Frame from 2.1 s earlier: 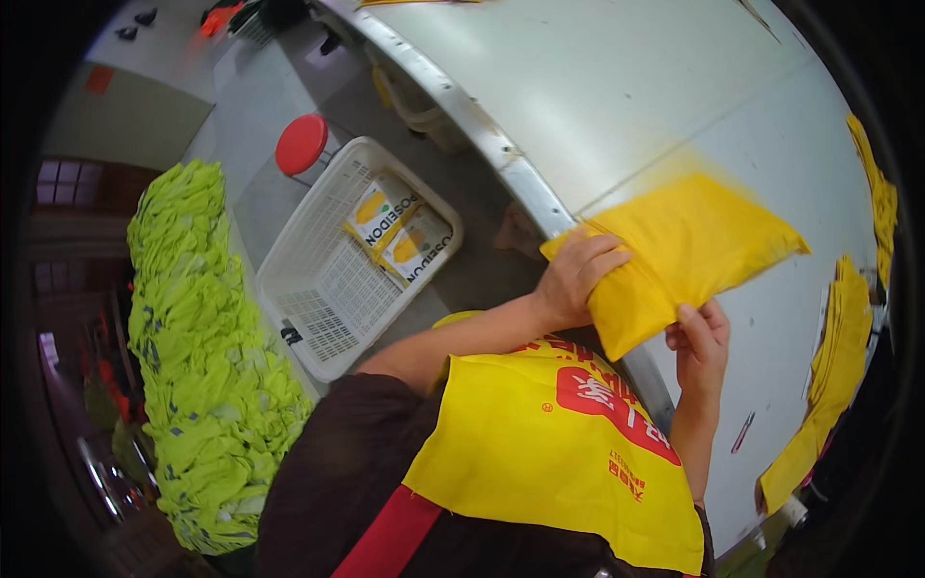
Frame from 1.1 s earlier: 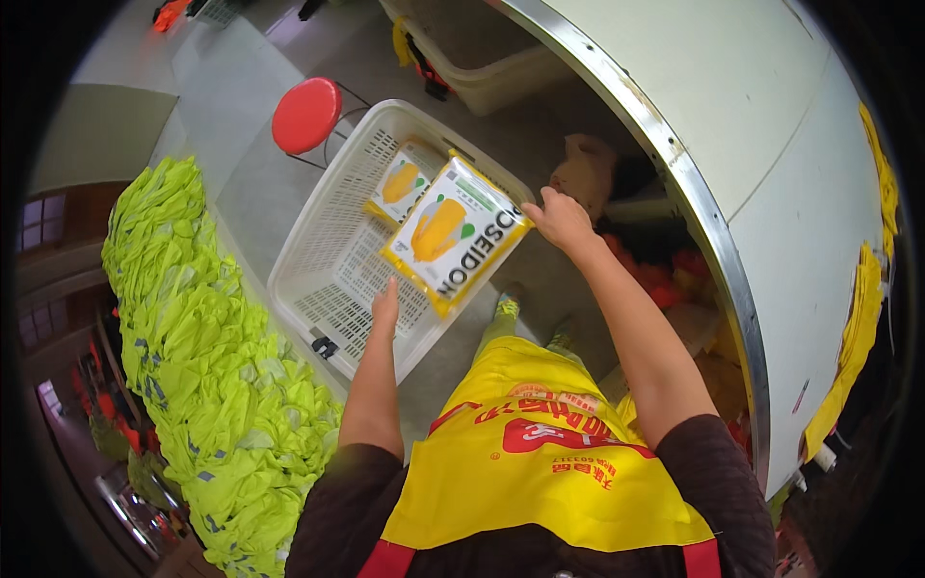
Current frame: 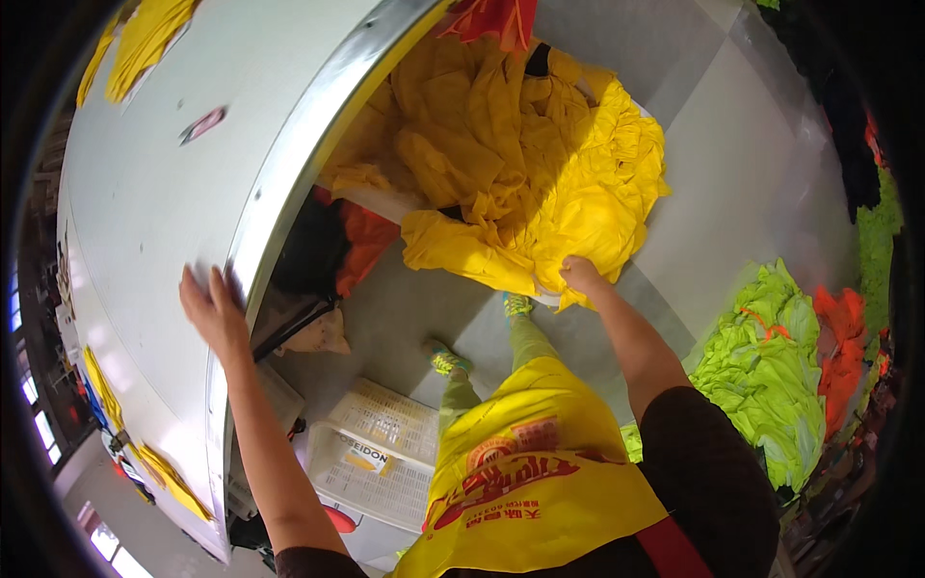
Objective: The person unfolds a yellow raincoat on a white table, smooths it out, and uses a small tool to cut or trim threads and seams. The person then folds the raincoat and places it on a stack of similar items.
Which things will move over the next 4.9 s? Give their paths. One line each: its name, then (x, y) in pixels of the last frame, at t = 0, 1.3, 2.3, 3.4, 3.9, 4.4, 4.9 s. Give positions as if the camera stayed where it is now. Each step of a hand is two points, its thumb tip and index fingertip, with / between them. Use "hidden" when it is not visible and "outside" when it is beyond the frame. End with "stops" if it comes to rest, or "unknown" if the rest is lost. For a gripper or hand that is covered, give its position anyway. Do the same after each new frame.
yellow hooded raincoat: (571, 238) (404, 445) outside outside outside outside (105, 435)
left hand: (213, 273)/(190, 266) (239, 310)/(235, 298) (302, 565)/(291, 544) (199, 544)/(186, 515) outside outside (107, 503)/(108, 500)
right hand: (559, 272)/(563, 269) (494, 425)/(484, 391) outside outside (165, 572)/(127, 534) (246, 546)/(218, 525) unknown

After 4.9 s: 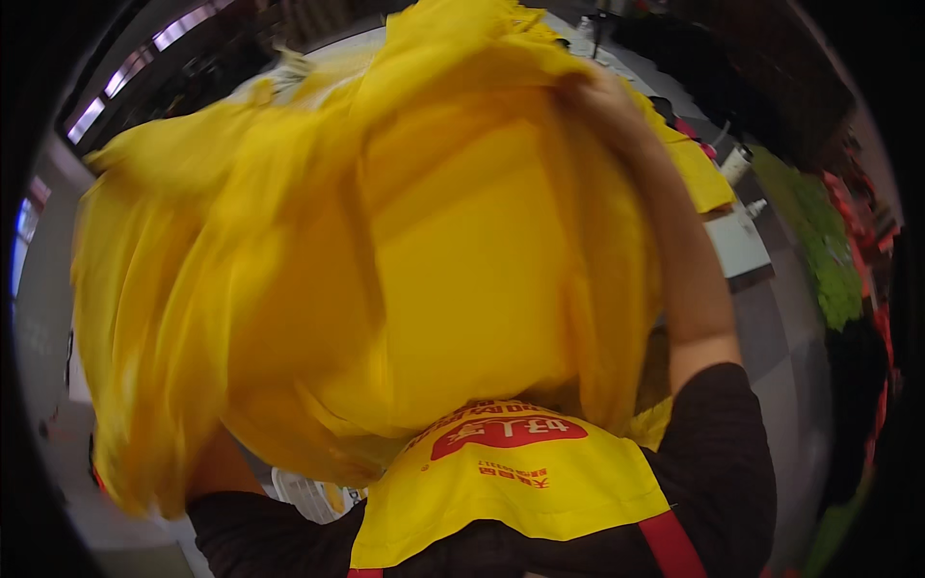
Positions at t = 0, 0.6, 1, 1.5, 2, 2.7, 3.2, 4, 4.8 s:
yellow hooded raincoat: (376, 246) (419, 265) (386, 257) (393, 257) (376, 251) (385, 271) (383, 280) (403, 288) (402, 292)
left hand: (152, 236)/(146, 235) (309, 337)/(305, 325) (305, 325)/(304, 316) (388, 246)/(371, 231) (431, 221)/(408, 197) (399, 319)/(408, 308) (357, 283)/(367, 285) (339, 283)/(324, 295) (421, 321)/(423, 289)
right hand: (549, 83)/(542, 81) (527, 322)/(538, 291) (460, 246)/(468, 227) (434, 194)/(450, 191) (367, 130)/(371, 132) (445, 227)/(425, 223) (418, 306)/(420, 306) (467, 230)/(474, 217) (516, 178)/(517, 182)

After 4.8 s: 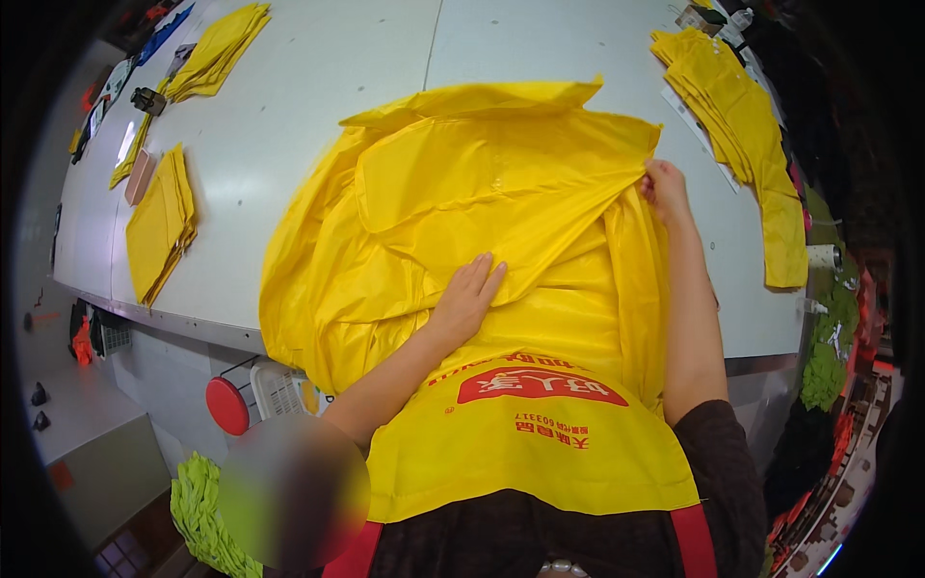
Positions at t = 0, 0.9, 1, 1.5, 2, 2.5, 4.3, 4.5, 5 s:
yellow hooded raincoat: (465, 253) (485, 254) (485, 252) (478, 240) (481, 238) (472, 246) (469, 243) stops
pink thread snips: (708, 285) (708, 285) (708, 285) (708, 285) (708, 285) (708, 285) hidden (706, 287) (698, 232)
left hand: (482, 297)/(498, 265) (513, 182)/(521, 166) (522, 145)/(535, 135) (523, 117)/(537, 109) (557, 227)/(561, 197) (551, 249)/(547, 225) (490, 152)/(490, 156) (486, 159)/(487, 163) (489, 169)/(490, 169)
right hand: (643, 162)/(640, 166) (579, 195)/(592, 166) (628, 157)/(648, 147) (639, 165)/(629, 164) (647, 168)/(636, 166) (517, 225)/(506, 197) (668, 208)/(676, 185) (706, 294)/(713, 275) (707, 225)/(688, 220)

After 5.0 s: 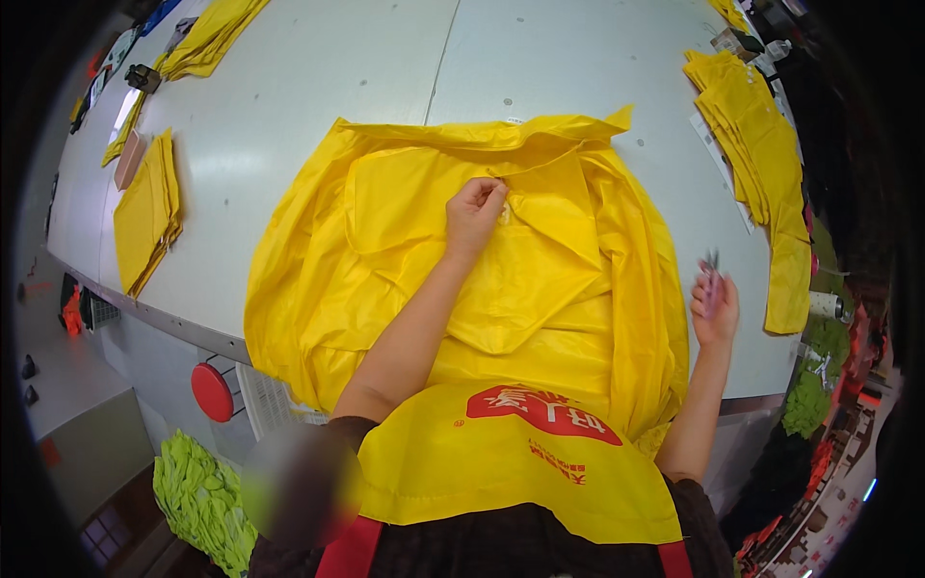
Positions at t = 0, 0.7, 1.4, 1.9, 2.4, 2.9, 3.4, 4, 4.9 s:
yellow hooded raincoat: (465, 267) (451, 271) (426, 273) (437, 270) (436, 258) (439, 262) (432, 263) (433, 261) (453, 259)
pink thread snips: (711, 282) (521, 186) (555, 186) (537, 222) (456, 143) (475, 143) (482, 156) (490, 154) (487, 183)
left hand: (501, 189)/(501, 187) (507, 194)/(507, 192) (395, 173)/(412, 168) (367, 167)/(364, 173) (428, 192)/(431, 185) (452, 202)/(452, 196) (460, 198)/(455, 153) (466, 191)/(464, 165) (468, 185)/(470, 172)
right hand: (722, 275)/(703, 266) (528, 180)/(527, 196) (562, 173)/(542, 184) (541, 223)/(523, 231) (441, 169)/(445, 162) (461, 164)/(465, 170) (464, 173)/(468, 176) (467, 170)/(472, 175) (498, 193)/(503, 201)

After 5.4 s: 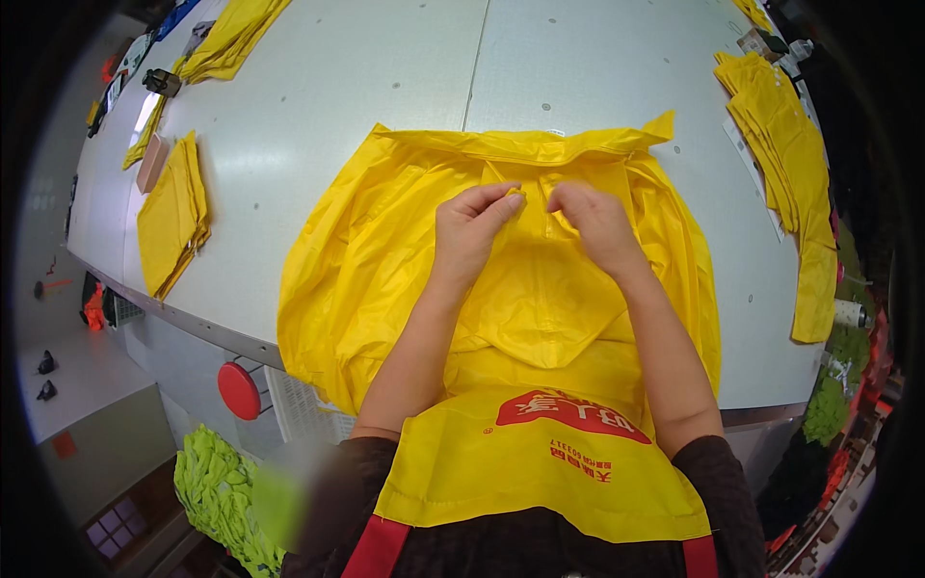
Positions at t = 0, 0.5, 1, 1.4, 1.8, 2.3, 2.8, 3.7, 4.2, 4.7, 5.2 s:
yellow hooded raincoat: (499, 275) (512, 276) (513, 282) (510, 259) (514, 248) (525, 256) (524, 254) (523, 259) (524, 259) (521, 258) (520, 253)
pink thread snips: (689, 269) (746, 305) (746, 317) stops
left hand: (515, 200)/(516, 189) (377, 146)/(380, 145) (432, 267)/(384, 213) (441, 207)/(389, 175) (424, 217)/(416, 196) (522, 233)/(536, 196) (516, 262)/(515, 222) (506, 212)/(506, 202) (539, 252)/(540, 241) (548, 236)/(543, 224) (547, 204)/(536, 199)
right hand: (563, 193)/(554, 203) (745, 303)/(750, 301) (572, 218)/(550, 197) (571, 129)/(566, 113) (576, 191)/(568, 156) (565, 213)/(569, 187) (603, 520)/(609, 515) (555, 247)/(551, 215) (555, 246)/(556, 214) (561, 229)/(569, 222) (564, 226)/(567, 218)

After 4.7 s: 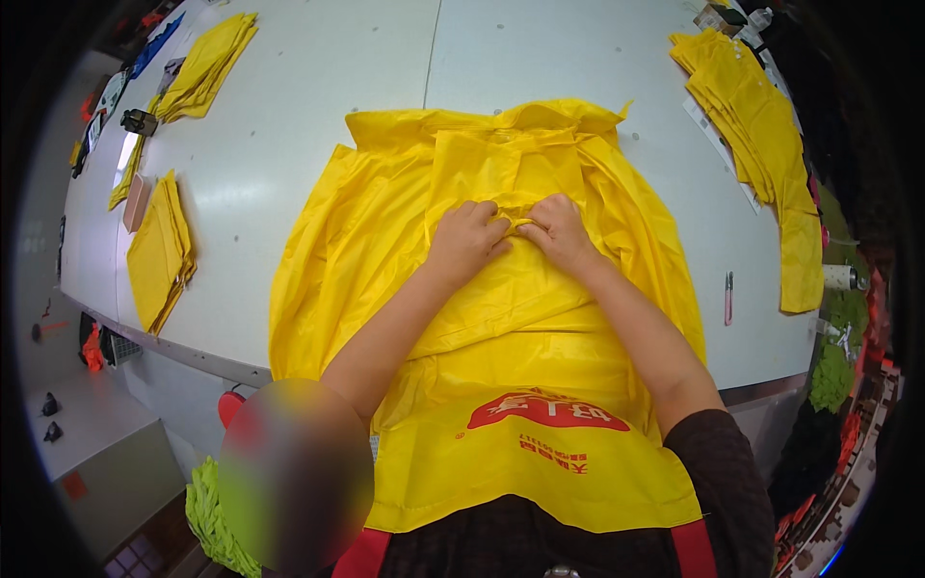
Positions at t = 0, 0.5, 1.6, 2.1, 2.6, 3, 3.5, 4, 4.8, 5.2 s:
yellow hooded raincoat: (488, 263) (487, 258) (479, 264) (475, 262) (475, 261) (474, 256) (471, 250) (457, 250) (445, 248) (445, 247)
left hand: (511, 239)/(505, 227) (508, 208)/(496, 204) (509, 223)/(505, 214) (511, 204)/(498, 197) (508, 187)/(492, 176) (499, 166)/(484, 163) (488, 157)/(485, 145) (481, 143)/(478, 123) stops
right hand: (524, 230)/(532, 223) (526, 227)/(529, 219) (538, 189)/(535, 184) (548, 190)/(540, 170) (529, 189)/(528, 182) (520, 173)/(516, 158) (501, 154)/(505, 146) (504, 120)/(510, 120) (473, 113)/(470, 109) (472, 114)/(460, 109)

